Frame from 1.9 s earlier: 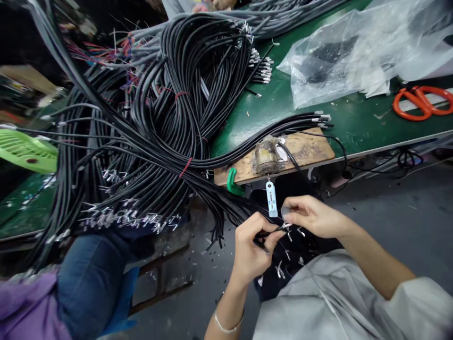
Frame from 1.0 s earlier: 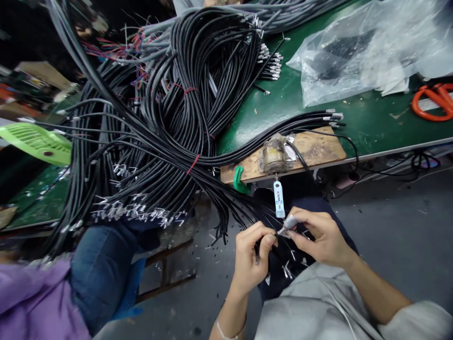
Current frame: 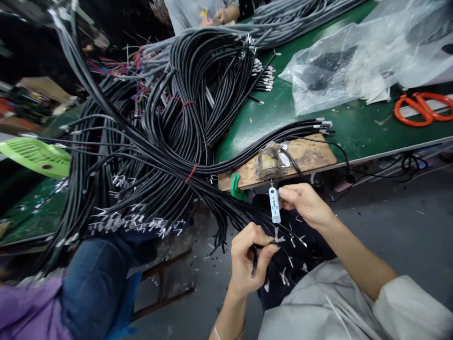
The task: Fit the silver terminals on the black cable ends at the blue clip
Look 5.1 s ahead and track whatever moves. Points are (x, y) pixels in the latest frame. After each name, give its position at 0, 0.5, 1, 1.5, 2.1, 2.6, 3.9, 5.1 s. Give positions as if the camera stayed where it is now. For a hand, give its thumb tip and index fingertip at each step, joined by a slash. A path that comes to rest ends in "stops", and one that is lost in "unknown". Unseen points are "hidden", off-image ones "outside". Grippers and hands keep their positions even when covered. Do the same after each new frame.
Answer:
left hand: (276, 244)/(274, 250) (279, 230)/(276, 239) (280, 229)/(281, 235) (282, 229)/(285, 226) (275, 229)/(280, 237) (282, 236)/(283, 247) (279, 226)/(275, 235) (242, 163)/(223, 164)
right hand: (273, 194)/(280, 207) (284, 181)/(267, 204) (281, 246)/(281, 236) (284, 214)/(290, 227) (284, 220)/(281, 229) (280, 226)/(286, 230) (277, 188)/(262, 202) (249, 251)/(240, 212)

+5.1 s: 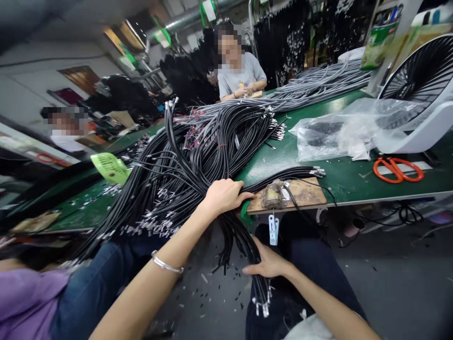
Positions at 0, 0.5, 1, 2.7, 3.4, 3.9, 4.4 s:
bundle of black cables with red tie: (212, 195) (55, 101) (180, 164) (210, 187) stops
right hand: (246, 276)/(244, 236) (150, 268)/(173, 210) (269, 154)/(268, 142) (328, 245)/(324, 239) (370, 129)/(381, 137) (288, 258)/(289, 265) (275, 252)/(278, 263)

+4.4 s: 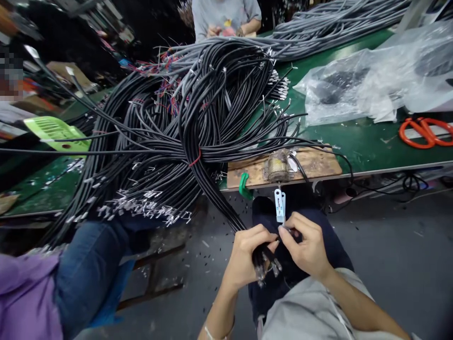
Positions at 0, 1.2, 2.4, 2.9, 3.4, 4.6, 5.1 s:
left hand: (275, 243)/(277, 247) (270, 234)/(274, 239) (279, 240)/(277, 246) (280, 230)/(280, 236) (284, 240)/(286, 239) (277, 235)/(275, 253) (282, 240)/(285, 242)
right hand: (280, 228)/(284, 239) (279, 230)/(276, 224) (284, 207)/(290, 220) (282, 191)/(273, 207) (305, 241)/(303, 236) (285, 238)/(283, 231) (287, 231)/(286, 234)

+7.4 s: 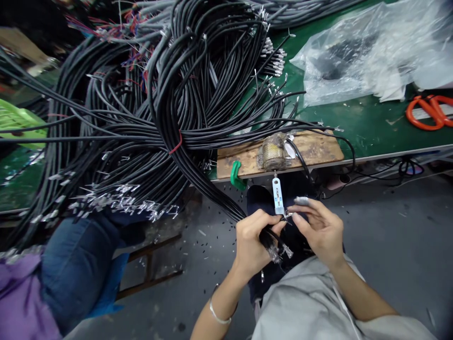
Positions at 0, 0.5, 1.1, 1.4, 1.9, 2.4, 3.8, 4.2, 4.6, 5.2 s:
left hand: (282, 223)/(282, 225) (282, 218)/(282, 224) (280, 221)/(280, 225) (276, 221)/(280, 223) (270, 219)/(274, 224) (281, 251)/(277, 248) (284, 260)/(276, 237) (273, 239)/(276, 238) (273, 234)/(285, 228) (279, 229)/(280, 225)
right hand: (294, 214)/(295, 202) (292, 216)/(295, 201) (291, 214)/(293, 199) (290, 214)/(287, 205) (291, 215)/(285, 219) (282, 240)/(286, 255) (294, 209)/(292, 213) (280, 242)/(279, 238) (285, 221)/(288, 232) (284, 216)/(286, 223)

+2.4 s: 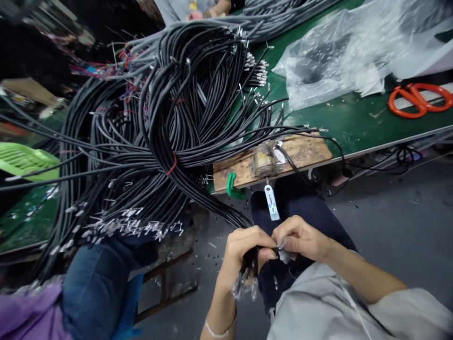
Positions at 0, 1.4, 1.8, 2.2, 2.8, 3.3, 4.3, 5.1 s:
left hand: (280, 257)/(278, 254) (286, 265)/(277, 243) (273, 245)/(276, 243) (275, 240)/(285, 232) (280, 235)/(280, 230) (274, 234)/(280, 242) (275, 230)/(275, 232) (271, 242)/(274, 244)
right hand: (281, 245)/(288, 260) (293, 212)/(292, 216) (281, 248)/(279, 244) (284, 226)/(288, 236) (282, 220)/(286, 227) (280, 229)/(275, 221) (274, 188)/(262, 200) unknown

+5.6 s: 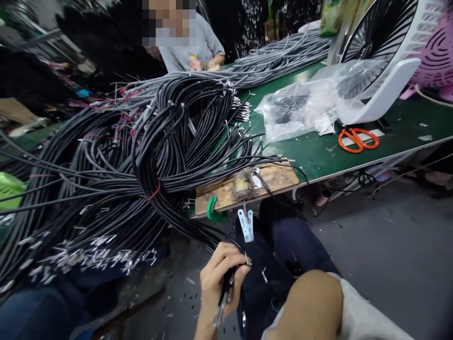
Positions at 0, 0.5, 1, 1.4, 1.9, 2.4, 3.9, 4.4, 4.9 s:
left hand: (247, 263)/(249, 265) (248, 265)/(251, 266) (242, 266)/(247, 255) (247, 256)/(256, 252) (244, 271)/(240, 258) (238, 267)/(243, 259) (246, 254)/(249, 262) (252, 260)/(254, 252) (240, 269)/(245, 251)

